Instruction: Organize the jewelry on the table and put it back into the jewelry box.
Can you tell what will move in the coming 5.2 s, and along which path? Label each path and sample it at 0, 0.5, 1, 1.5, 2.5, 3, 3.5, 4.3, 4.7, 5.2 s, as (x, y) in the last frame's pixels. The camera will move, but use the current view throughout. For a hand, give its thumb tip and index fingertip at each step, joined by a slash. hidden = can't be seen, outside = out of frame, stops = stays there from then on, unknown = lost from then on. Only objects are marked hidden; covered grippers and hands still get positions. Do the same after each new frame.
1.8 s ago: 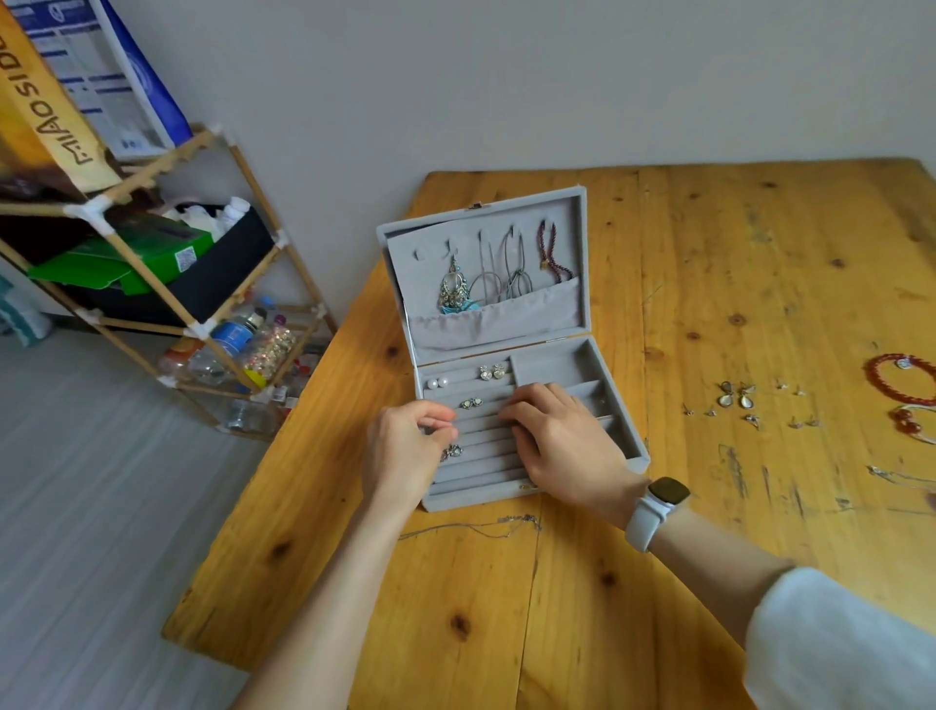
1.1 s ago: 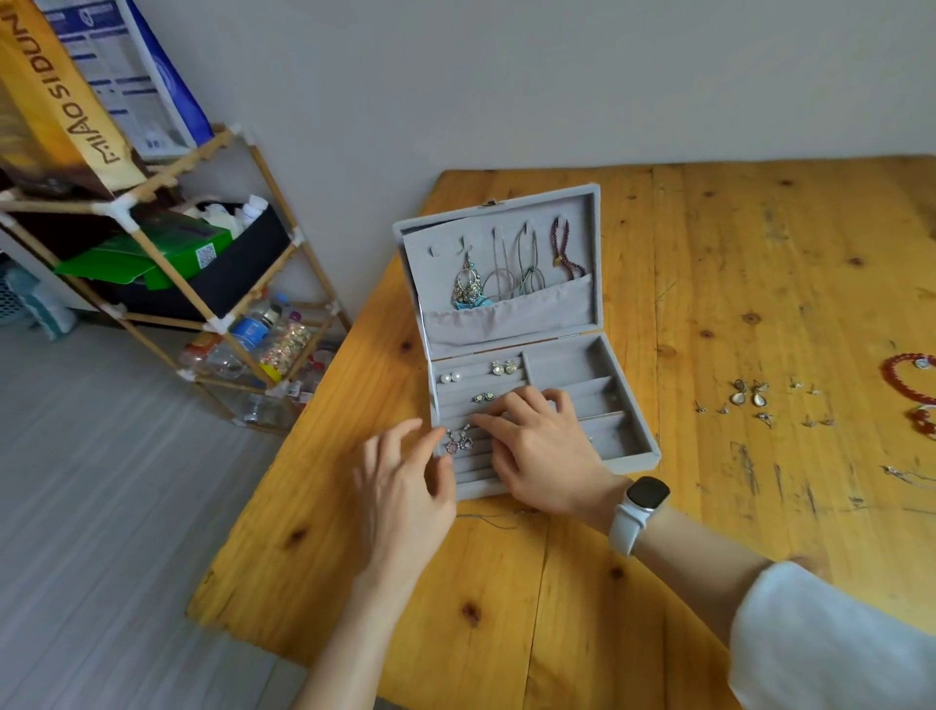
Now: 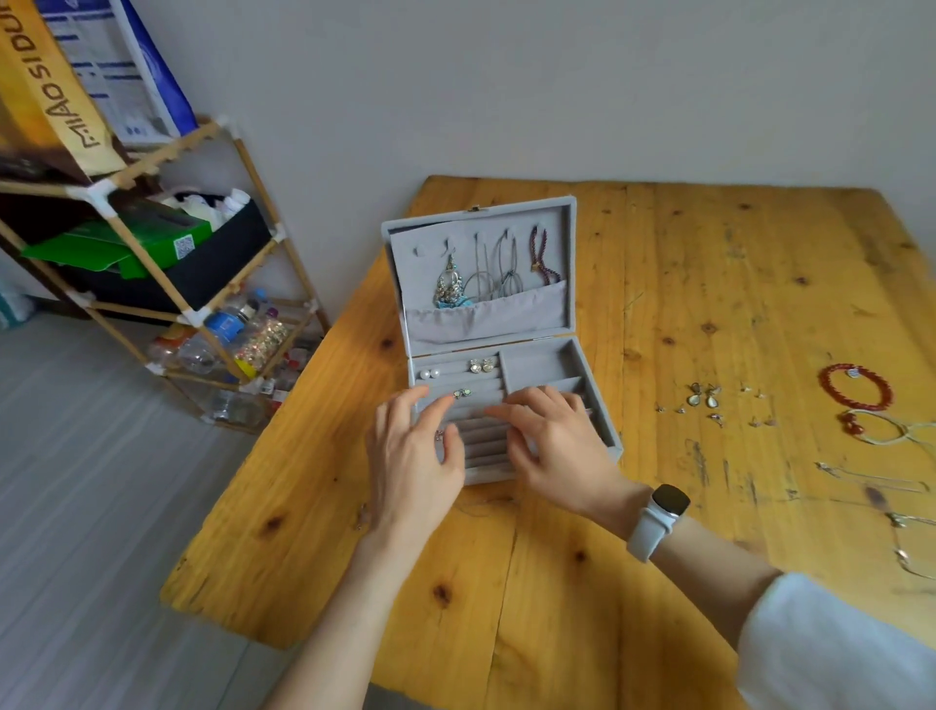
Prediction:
teardrop earring: (693, 395) (693, 395) (615, 437) (514, 490) (489, 427) stops
teardrop earring: (712, 397) (712, 397) (643, 439) (554, 492) (505, 428) (503, 423) stops
small stud earring: (658, 408) (658, 408) (658, 408) (658, 408) (658, 408) (658, 408) hidden hidden (649, 393) (488, 460)
small stud earring: (680, 410) (680, 410) (680, 410) (680, 410) (680, 410) (680, 410) hidden hidden (672, 420) (531, 462)
left hand: (446, 428)/(446, 401) (686, 378)/(687, 357) (680, 356)/(680, 357) (511, 470)/(525, 474) (488, 405)/(491, 399) (483, 409)/(485, 404) (566, 409)/(567, 404) (669, 395)/(669, 388) (645, 395)/(656, 389) (485, 468)/(494, 462)
right hand: (507, 428)/(484, 412) (729, 379)/(720, 363) (726, 369)/(725, 367) (551, 474)/(537, 477) (504, 398)/(492, 406) (502, 401)/(489, 400) (606, 409)/(589, 405) (684, 414)/(681, 413) (675, 415)/(671, 414) (530, 471)/(525, 464)

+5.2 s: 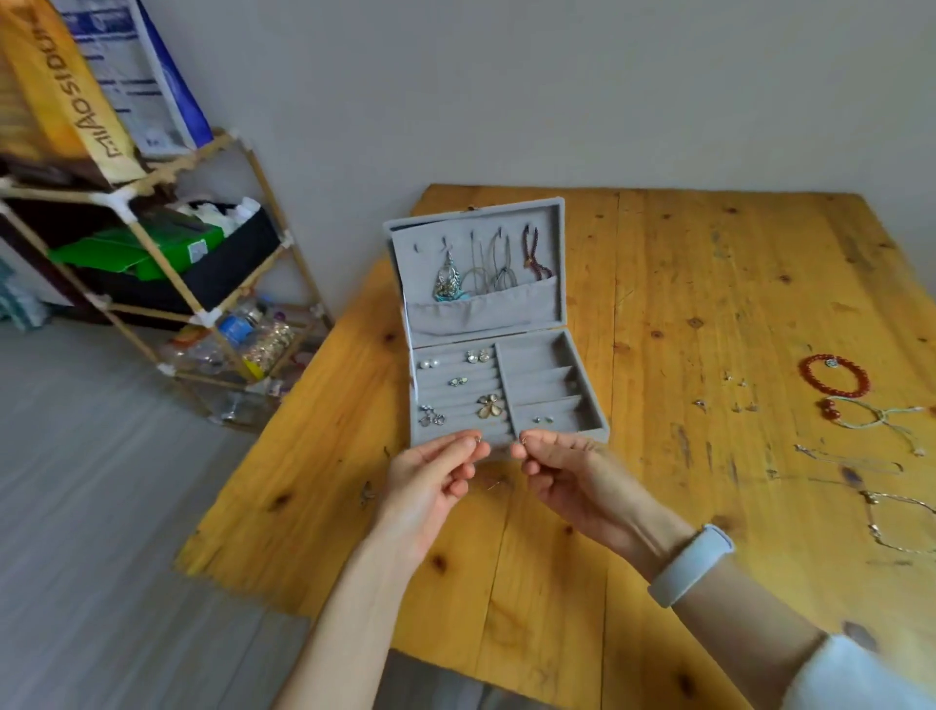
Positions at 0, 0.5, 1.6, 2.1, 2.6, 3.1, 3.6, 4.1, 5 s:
small stud earring: (481, 438) (440, 427) (443, 430) (433, 439) (426, 438) stops
small stud earring: (521, 438) (487, 443) (482, 418) (461, 423) (457, 424) (435, 442) stops
left hand: (479, 445)/(487, 439) (436, 428)/(440, 422) (438, 433)/(448, 423) (438, 426)/(442, 424) (429, 423)/(426, 410) (406, 448)/(414, 437) (403, 452)/(412, 442) (407, 450)/(416, 436) (677, 396)/(678, 376)
right hand: (520, 446)/(516, 440) (485, 448)/(486, 447) (483, 418)/(481, 421) (463, 419)/(460, 426) (460, 418)/(456, 425) (442, 430)/(428, 440) (446, 418)/(435, 424) (467, 425)/(443, 420) (707, 395)/(705, 394)

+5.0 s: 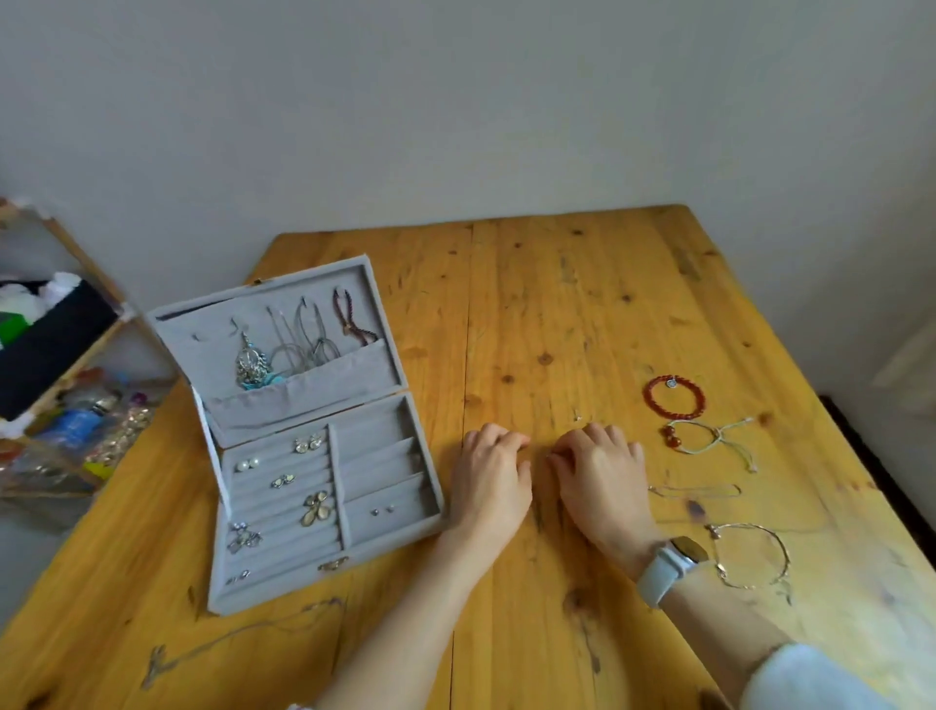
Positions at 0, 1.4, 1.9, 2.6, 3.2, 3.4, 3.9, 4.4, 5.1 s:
silver stud earring: hidden (249, 623) (241, 597) (271, 554) (262, 568) stops
silver stud earring: hidden (358, 572) (333, 584) (346, 556) (319, 541) (314, 547) (289, 555) stops
left hand: (526, 450)/(528, 426) (252, 631)/(256, 599) (247, 604)/(248, 588) (263, 550)/(276, 536) (248, 615)/(262, 558) (244, 613)/(252, 562) (247, 606)/(249, 561) (254, 609)/(252, 563) (259, 616)/(260, 566)
right hand: (555, 443)/(557, 440) (355, 576)/(338, 582) (325, 600)/(316, 597) (337, 558)/(333, 563) (308, 544)/(309, 529) (305, 550)/(304, 536) (282, 556)/(290, 556) (295, 542)/(291, 535) (278, 541)/(300, 544)

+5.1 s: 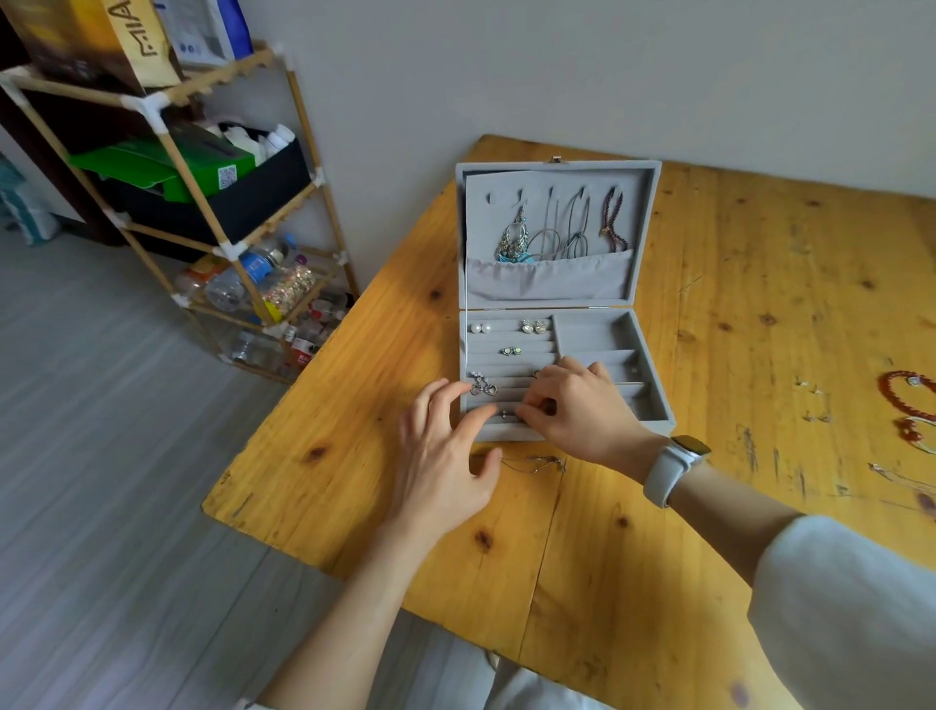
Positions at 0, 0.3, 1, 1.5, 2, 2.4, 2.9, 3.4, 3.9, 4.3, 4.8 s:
tiny stud earring: (807, 417) (807, 417) (807, 417) (807, 417) (807, 419) (806, 421) (805, 423) (564, 389) (539, 408) (538, 408) hidden
tiny stud earring: (825, 419) (825, 419) (825, 419) (825, 419) (817, 418) (812, 418) (877, 430) (648, 406) (623, 406) (592, 398) (542, 409)
left hand: (494, 449)/(490, 413) (494, 451)/(492, 417) (494, 453)/(491, 418) (497, 446)/(496, 409) (773, 419)/(769, 388) (784, 420)/(777, 397) (807, 409)/(801, 410) (551, 396)/(575, 387) (541, 406)/(544, 409) (542, 398)/(540, 399) (515, 453)/(506, 408)
right hand: (516, 396)/(524, 407) (544, 415)/(515, 407) (540, 409)/(521, 415) (573, 408)/(539, 396) (838, 416)/(822, 400) (837, 405)/(825, 403) (889, 431)/(880, 426) (661, 409)/(653, 409) (632, 406)/(621, 404) (604, 401)/(588, 396) (554, 400)/(539, 401)

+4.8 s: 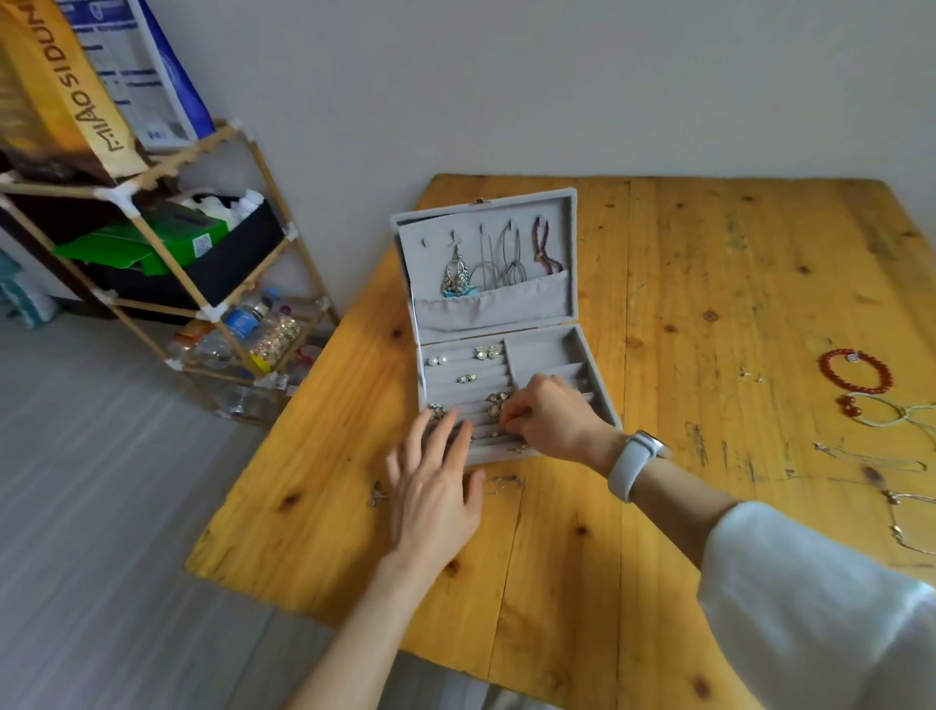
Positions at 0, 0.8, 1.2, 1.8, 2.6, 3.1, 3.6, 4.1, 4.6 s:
red bead bracelet: (854, 370) (854, 370) (854, 370) (854, 370) (721, 321) (539, 335) (559, 352) (544, 355) (544, 355)
pale cord bracelet with red charm: (870, 410) (870, 410) (870, 410) (846, 410) (855, 375) (681, 374) (673, 381) (549, 337) (542, 357)
left hand: (478, 476)/(466, 433) (485, 470)/(466, 425) (486, 459)/(469, 419) (808, 375)/(825, 349) (710, 302)/(742, 305) (542, 330)/(540, 317) (561, 344)/(552, 334) (509, 374)/(506, 358) (516, 384)/(514, 365)
right hand: (509, 421)/(496, 422) (513, 425)/(500, 425) (563, 422)/(544, 411) (868, 412)/(870, 399) (886, 362)/(889, 373) (699, 354)/(693, 365) (684, 364)/(679, 372) (563, 318)/(556, 321) (572, 336)/(555, 329)

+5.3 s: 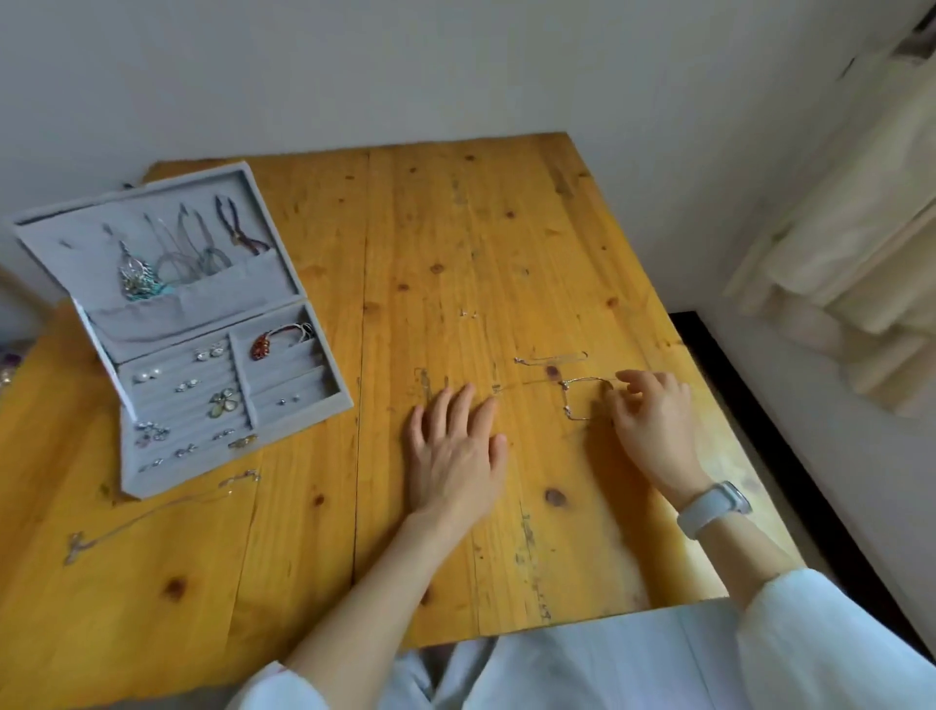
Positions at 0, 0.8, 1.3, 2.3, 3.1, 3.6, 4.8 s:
thin silver bangle: (589, 398) (447, 383) (290, 383) (293, 398) hidden hidden hidden
silver chain necklace: (161, 508) (161, 508) (161, 508) (152, 512) (138, 429) (392, 330) (577, 211)
left hand: (502, 431)/(493, 393) (390, 365)/(440, 367) (248, 395)/(260, 388) (145, 532)/(133, 523) (219, 323)/(224, 333) (375, 286)/(376, 293) (559, 248)/(547, 223)
right hand: (609, 388)/(616, 376) (448, 363)/(426, 364) (316, 362)/(309, 362) (279, 479)/(271, 472) (204, 436)/(191, 399) (466, 302)/(450, 310) (608, 213)/(598, 217)

